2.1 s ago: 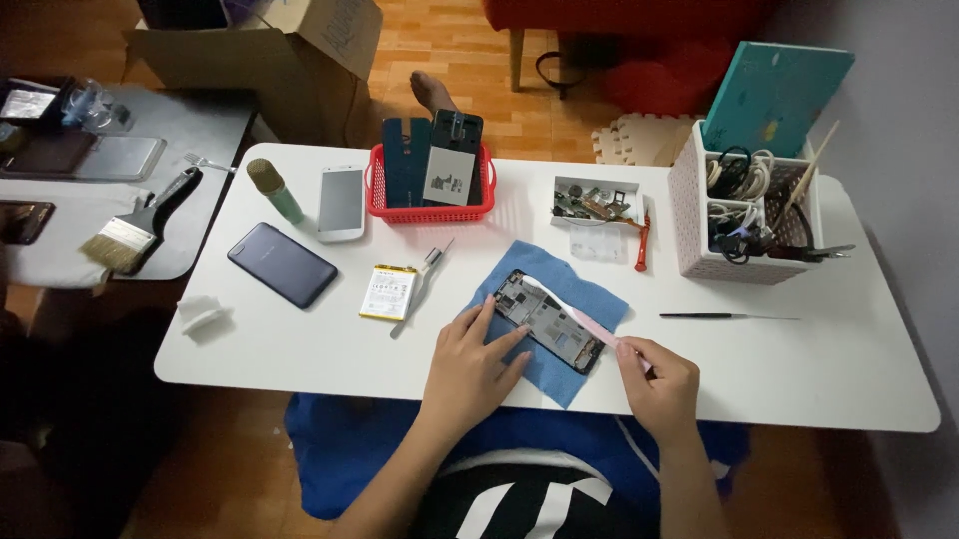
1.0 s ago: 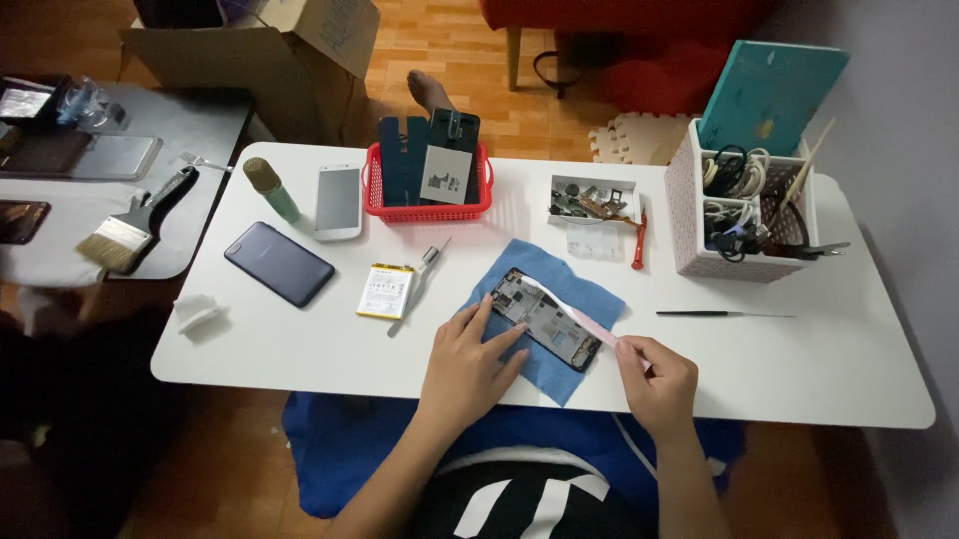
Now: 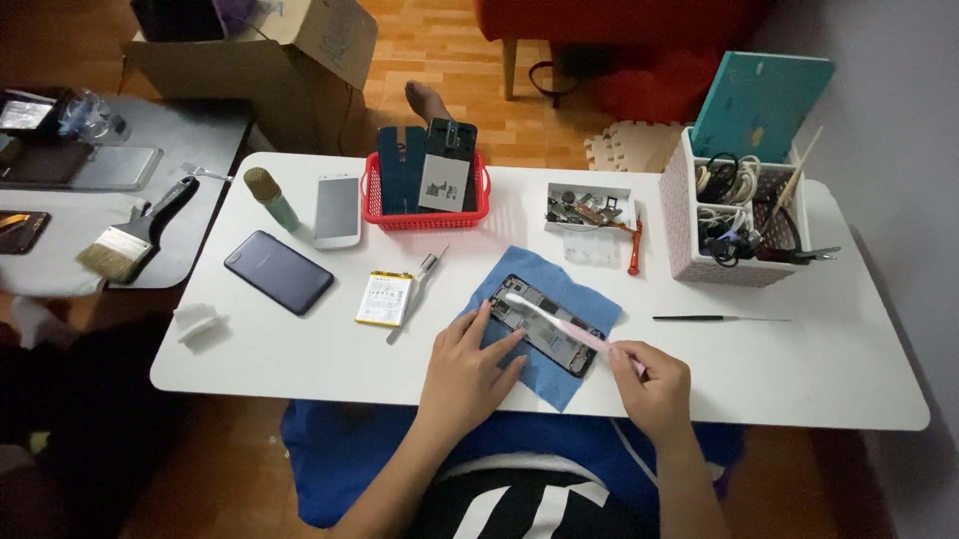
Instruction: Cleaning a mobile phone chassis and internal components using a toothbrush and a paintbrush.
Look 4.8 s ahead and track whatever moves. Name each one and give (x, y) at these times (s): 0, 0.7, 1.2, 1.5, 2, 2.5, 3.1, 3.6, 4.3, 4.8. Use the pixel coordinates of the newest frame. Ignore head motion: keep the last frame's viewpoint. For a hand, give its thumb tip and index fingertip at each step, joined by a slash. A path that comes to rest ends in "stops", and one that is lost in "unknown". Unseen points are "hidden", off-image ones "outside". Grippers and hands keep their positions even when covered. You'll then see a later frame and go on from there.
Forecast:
right hand: (615, 341)/(602, 350) (600, 350)/(592, 357) (610, 343)/(601, 351) (611, 343)/(602, 354) (601, 345)/(593, 338) (603, 343)/(597, 330) stops

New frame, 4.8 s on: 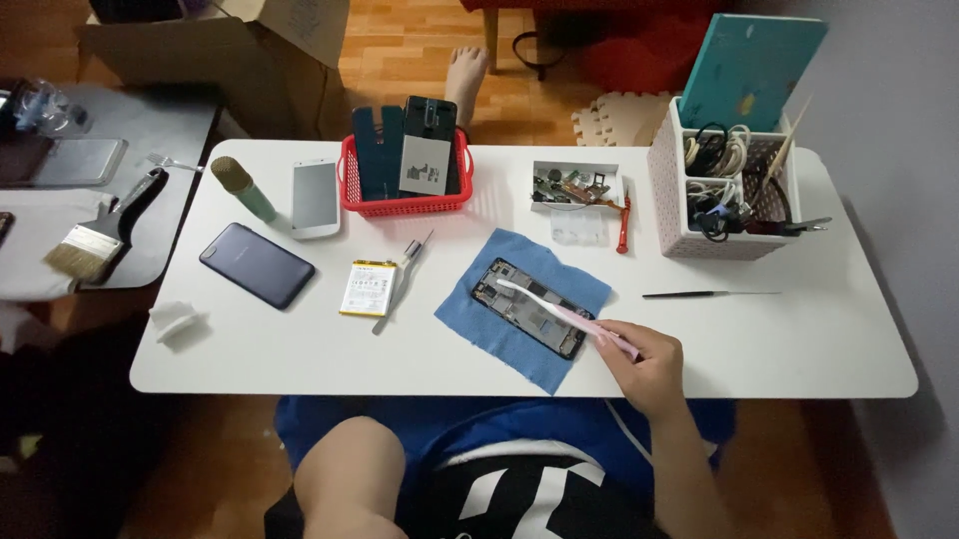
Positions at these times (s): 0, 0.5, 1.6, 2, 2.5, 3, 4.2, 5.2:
pink and white toothbrush: (569, 316) (575, 323) (619, 350) (637, 352) (636, 359) (654, 356) (566, 327) (568, 332)
right hand: (596, 328)/(592, 320) (604, 342)/(601, 333) (654, 373)/(650, 361) (674, 372)/(669, 359) (677, 380)/(671, 366) (695, 374)/(686, 364) (591, 344)/(586, 328) (595, 352)/(592, 335)

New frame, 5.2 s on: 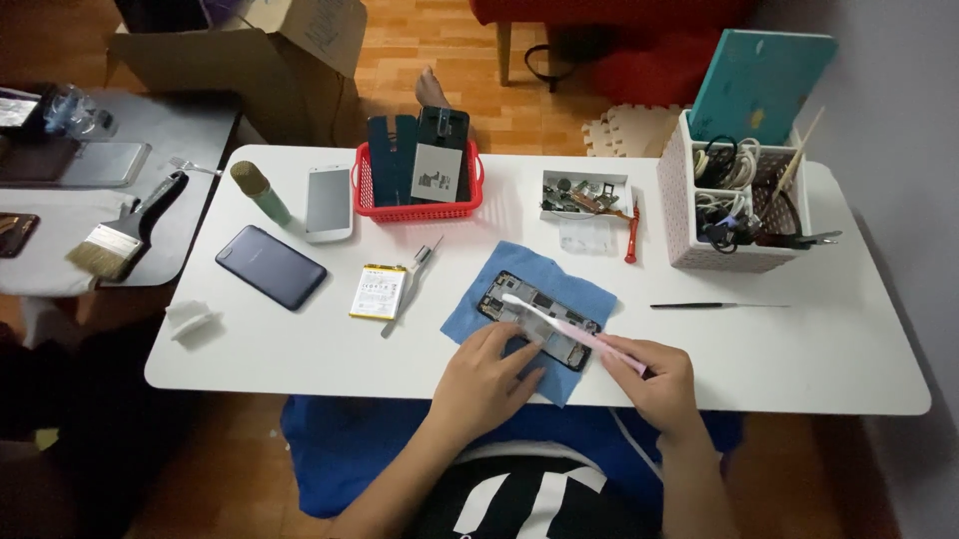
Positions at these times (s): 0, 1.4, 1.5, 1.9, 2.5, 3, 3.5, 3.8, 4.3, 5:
pink and white toothbrush: (575, 332) (607, 333) (645, 342) (616, 359) (640, 379) (636, 387) (656, 382) (659, 376) (655, 382) (623, 374)
right hand: (602, 353)/(599, 336) (642, 356)/(637, 342) (673, 360)/(668, 348) (653, 377)/(645, 363) (683, 400)/(670, 380) (679, 419)/(668, 390) (694, 413)/(682, 389) (695, 413)/(690, 387) (693, 414)/(688, 390) (663, 402)/(655, 377)

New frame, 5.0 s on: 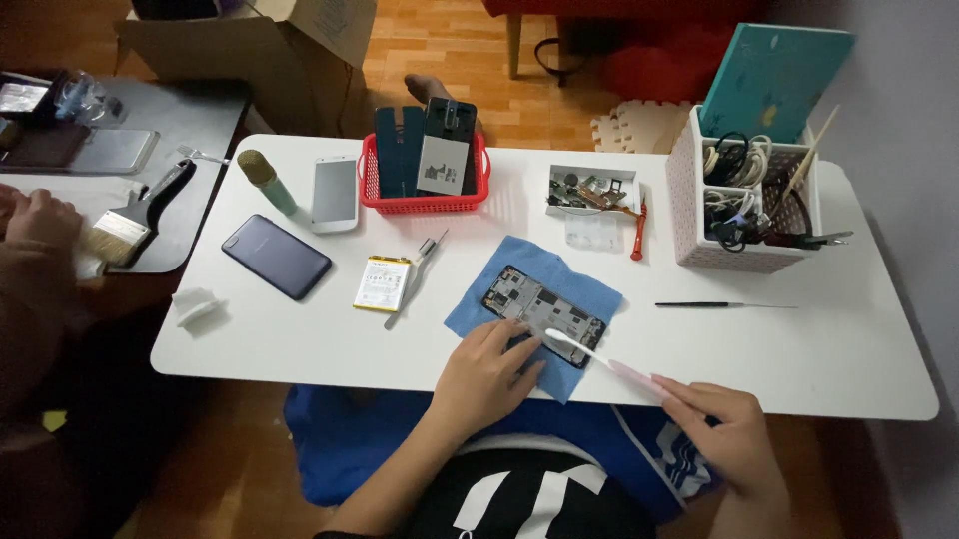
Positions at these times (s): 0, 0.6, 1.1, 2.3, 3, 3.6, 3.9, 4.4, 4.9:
pink and white toothbrush: (625, 371) (575, 316) (581, 298) (537, 250) (586, 281) (606, 358) (609, 361) (645, 351) (578, 358)
opened phone chassis: (542, 316) (542, 316) (538, 316) (541, 291) (538, 321) (540, 315) (539, 316) (518, 303) (519, 297)
left hand: (543, 363)/(539, 339) (536, 364)/(537, 345) (534, 363)/(534, 351) (539, 364)/(536, 353) (509, 333)/(511, 322) (509, 344)/(508, 333) (509, 342)/(509, 328) (495, 335)/(496, 329) (491, 332)/(496, 319)
right hand: (664, 401)/(656, 376) (606, 338)/(598, 323) (584, 330)/(570, 300) (575, 298)/(549, 270) (579, 312)/(563, 294) (622, 432)/(614, 441) (622, 429)/(625, 450) (641, 416)/(623, 421) (588, 421)/(573, 422)

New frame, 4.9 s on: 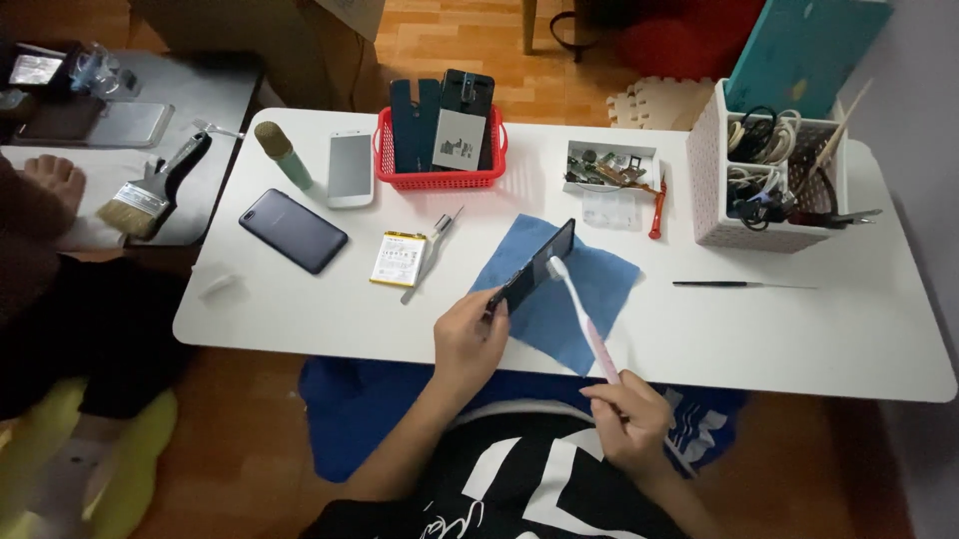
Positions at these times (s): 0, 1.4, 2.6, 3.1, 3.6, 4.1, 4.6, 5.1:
pink and white toothbrush: (590, 332) (610, 342) (586, 287) (572, 300) (577, 267) (593, 264) (558, 296) (608, 282)
opened phone chassis: (532, 271) (518, 274) (578, 306) (566, 299) (580, 275) (562, 289) (539, 264) (536, 263)
left hand: (504, 306)/(509, 293) (467, 296)/(477, 287) (540, 314)/(535, 335) (539, 322)/(534, 341) (518, 318)/(502, 281) (513, 299)/(518, 289) (494, 281)/(498, 274) (490, 279)/(495, 271)
right hand: (599, 393)/(584, 395) (613, 404)/(592, 396) (557, 333)/(564, 333) (578, 334)/(566, 330) (588, 302)/(581, 307) (578, 300)/(567, 280) (584, 332)/(575, 310) (620, 315)/(614, 298)

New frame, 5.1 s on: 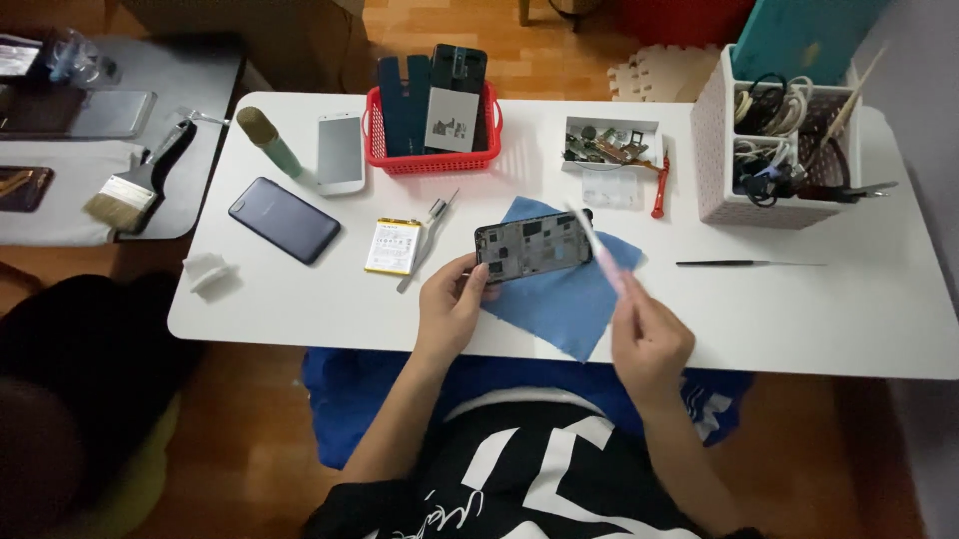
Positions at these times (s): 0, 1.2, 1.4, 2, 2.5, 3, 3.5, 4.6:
pink and white toothbrush: (608, 265) (558, 272) (558, 273) (564, 282) (562, 279) (577, 271) (564, 284) (734, 272)
left hand: (486, 265)/(491, 256) (493, 272)/(487, 256) (493, 277)/(485, 262) (496, 281)/(488, 264) (491, 282)/(481, 260) (490, 282)/(473, 259) (488, 283)/(472, 262) (488, 274)/(473, 240)
right hand: (621, 299)/(615, 282) (589, 311)/(580, 287) (590, 312)/(581, 287) (594, 320)/(585, 307) (593, 318)/(585, 296) (602, 314)/(597, 290) (598, 322)/(592, 301) (697, 307)/(701, 274)

